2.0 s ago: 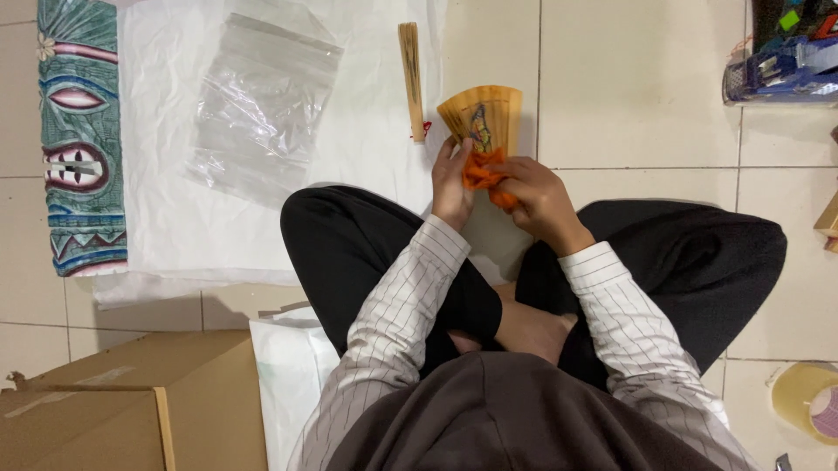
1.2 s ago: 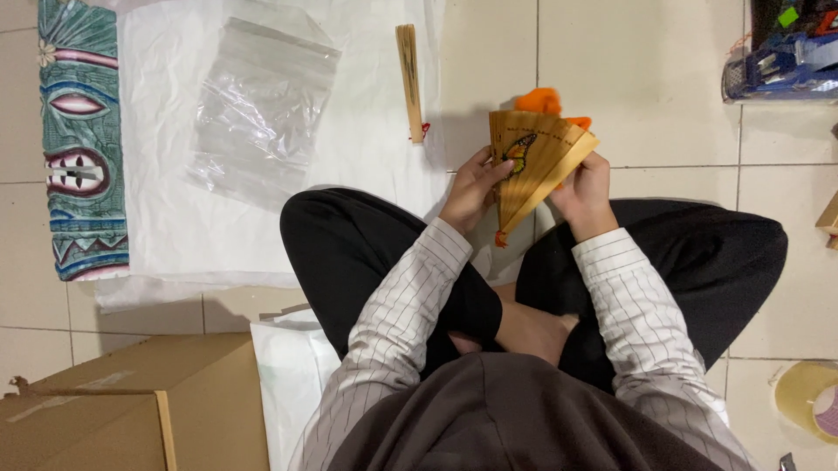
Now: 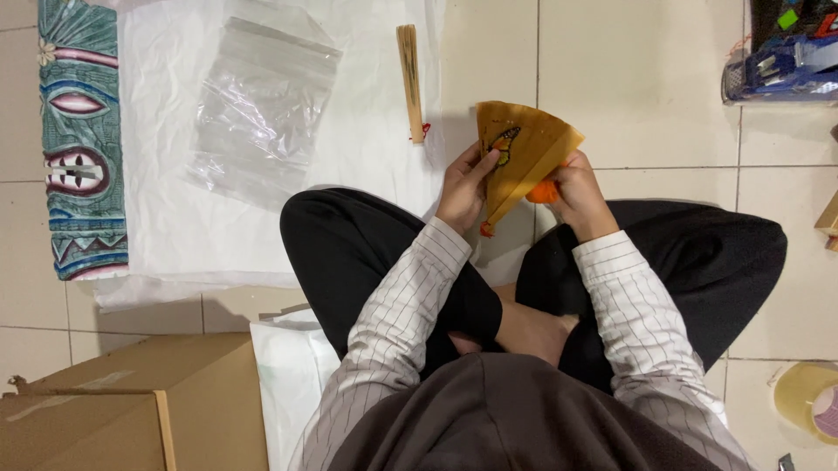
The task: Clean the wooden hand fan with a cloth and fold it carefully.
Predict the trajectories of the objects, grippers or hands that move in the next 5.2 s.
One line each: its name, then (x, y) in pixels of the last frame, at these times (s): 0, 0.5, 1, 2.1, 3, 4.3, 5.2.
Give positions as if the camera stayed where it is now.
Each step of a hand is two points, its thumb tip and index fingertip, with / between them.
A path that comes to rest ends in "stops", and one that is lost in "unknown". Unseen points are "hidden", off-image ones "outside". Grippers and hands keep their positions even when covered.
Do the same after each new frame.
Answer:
wooden hand fan with butterfly print: (517, 149) (514, 145) (489, 136) (494, 138) (518, 148) (505, 165) (487, 129)
orange cloth: (543, 191) (536, 191) (517, 201) (525, 187) (537, 194) (520, 133) (534, 172)
left hand: (501, 145)/(494, 131) (495, 146)/(488, 130) (471, 131)/(458, 121) (480, 132)/(467, 121) (497, 142)/(492, 130) (500, 149)/(490, 132) (461, 133)/(453, 117)
right hand: (539, 156)/(541, 133) (528, 178)/(523, 150) (514, 206)/(493, 191) (512, 186)/(506, 157) (531, 172)/(528, 143) (532, 175)/(510, 144) (558, 184)/(537, 144)

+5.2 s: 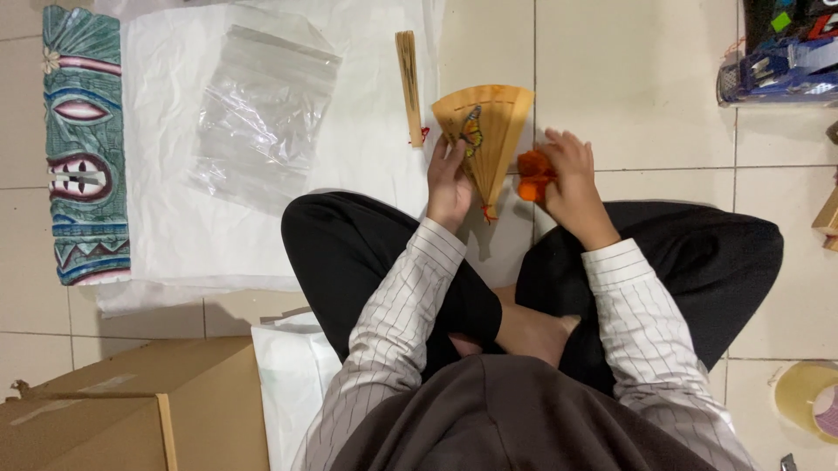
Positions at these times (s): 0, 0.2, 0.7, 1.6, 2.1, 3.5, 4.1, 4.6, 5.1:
wooden hand fan with butterfly print: (486, 133) (510, 144) (526, 157) (525, 157) (522, 157) (508, 148) (513, 148) (512, 148) (503, 145)
orange cloth: (533, 175) (534, 207) (574, 174) stops
left hand: (460, 138)/(452, 122) (489, 151)/(484, 129) (504, 156)/(503, 138) (501, 151)/(497, 132) (495, 152)/(492, 134) (484, 145)/(473, 131) (484, 144)/(478, 130) (485, 144)/(474, 131) (477, 144)/(463, 132)
right hand: (558, 187)/(536, 148) (551, 142)/(553, 118) (517, 160)/(535, 139) (526, 150)/(541, 129) (515, 156)/(525, 140) (540, 144)/(532, 130) (522, 155)/(534, 135) (522, 155)/(536, 133) (515, 162)/(526, 136)

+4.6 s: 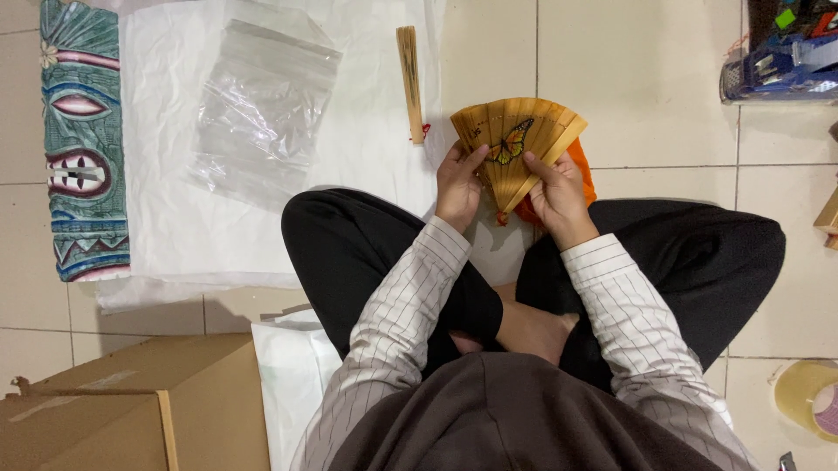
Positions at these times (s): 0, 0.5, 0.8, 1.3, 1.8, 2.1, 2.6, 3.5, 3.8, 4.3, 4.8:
wooden hand fan with butterfly print: (513, 145) (505, 142) (504, 137) (474, 128) (513, 175) (512, 178) (489, 133) (480, 133) (480, 130) (535, 173) (531, 178)
orange cloth: (576, 170) (576, 170) (576, 170) (542, 164) (501, 144) (522, 128) (485, 188) (558, 147) (563, 146) (569, 132) (567, 135)
left hand: (486, 141)/(475, 128) (478, 141)/(464, 129) (470, 139)/(459, 127) (444, 132)/(431, 124) (493, 162)/(489, 146) (506, 158)/(500, 135) (458, 138)/(450, 130) (446, 136)/(438, 127) (443, 134)/(437, 125) (499, 152)/(499, 136) (506, 153)/(504, 140)
right hand: (524, 153)/(537, 130) (516, 159)/(527, 133) (528, 147)/(533, 136) (554, 187)/(537, 153) (539, 180)/(511, 152) (548, 169)/(523, 133) (525, 195)/(498, 194) (562, 144)/(579, 97) (549, 156)/(564, 134) (565, 136)/(577, 135) (561, 139)/(573, 133)

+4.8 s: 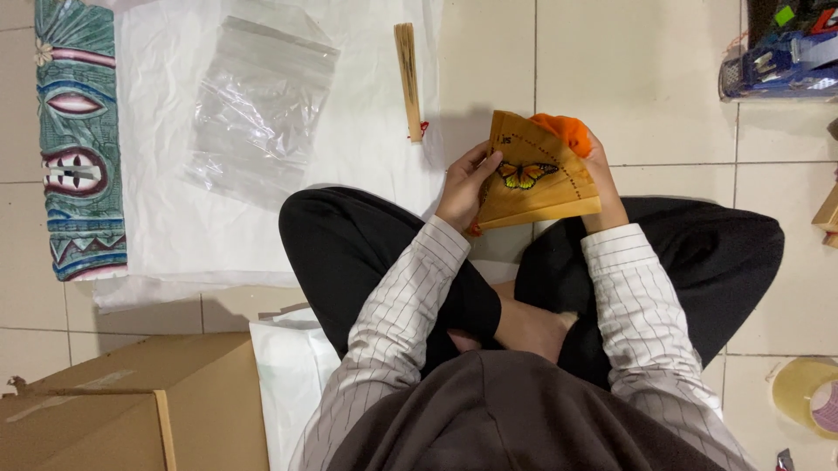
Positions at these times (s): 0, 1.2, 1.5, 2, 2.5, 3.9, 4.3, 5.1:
wooden hand fan with butterfly print: (529, 175) (529, 168) (529, 172) (523, 162) (520, 156) (504, 168) (513, 165) (510, 160)
orange cloth: (564, 132) (567, 138) (568, 140) hidden hidden (525, 131) (557, 116) (489, 146)
left hand: (504, 150)/(502, 137) (498, 144)/(499, 127) (501, 145)/(503, 128) (492, 140)/(493, 126) (485, 136)/(486, 122) (489, 142)/(485, 130) (491, 142)/(489, 132) (473, 142)/(470, 137)
right hand: (559, 137)/(571, 130) (548, 153)/(558, 135) (539, 149)/(547, 128) (532, 165)/(537, 141) (525, 175)/(526, 145) (531, 184)/(509, 135) (547, 127)/(540, 119) (485, 183)/(484, 175)

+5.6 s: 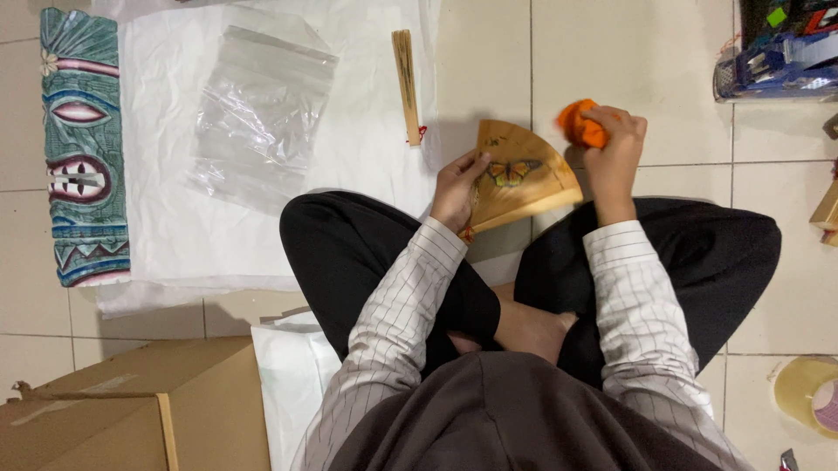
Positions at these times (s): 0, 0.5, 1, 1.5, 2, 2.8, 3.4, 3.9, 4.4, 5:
wooden hand fan with butterfly print: (516, 174) (490, 139) (512, 143) (501, 142) (507, 130) (518, 140) (518, 139) (507, 133) (518, 135) (520, 133)
orange cloth: (583, 124) (579, 142) stops
left hand: (492, 151)/(489, 146) (448, 137)/(451, 128) (477, 145)/(468, 126) (467, 145)/(447, 127) (480, 139)/(461, 124) (490, 144)/(471, 130) (488, 143)/(473, 130) (462, 134)/(457, 125) (474, 140)/(465, 128) (471, 138)/(462, 127)
right hand: (597, 140)/(585, 115) (534, 150)/(531, 134) (506, 150)/(516, 143) (490, 169)/(497, 149) (505, 156)/(509, 149) (511, 147)/(520, 131) (523, 137)/(523, 128) (541, 129)/(524, 127) (535, 137)/(534, 121) (545, 131)/(543, 116)

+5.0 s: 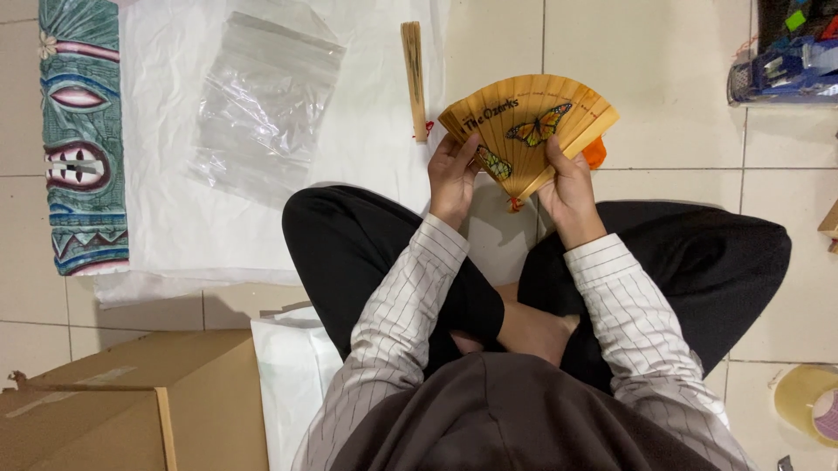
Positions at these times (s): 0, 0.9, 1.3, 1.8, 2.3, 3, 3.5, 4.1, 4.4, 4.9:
wooden hand fan with butterfly print: (525, 131) (523, 139) (521, 136) (516, 135) (518, 130) (546, 169) (543, 165) (543, 163) (547, 160) (551, 167)
left hand: (476, 135)/(467, 124) (470, 135)/(467, 125) (469, 134)/(463, 123) (465, 131)/(458, 122) (484, 138)/(470, 122) (516, 161)/(508, 140) (515, 159)/(506, 137) (518, 157)/(509, 136) (526, 162)/(514, 141) (529, 170)/(519, 151)
right hand: (550, 130)/(549, 114) (574, 121)/(572, 108) (578, 121)/(577, 106) (548, 135)/(559, 113) (574, 122)/(577, 102) (568, 143)/(582, 119) (565, 147)/(577, 117) (566, 134)/(577, 115) (572, 130)/(581, 116) (555, 141)/(573, 108)

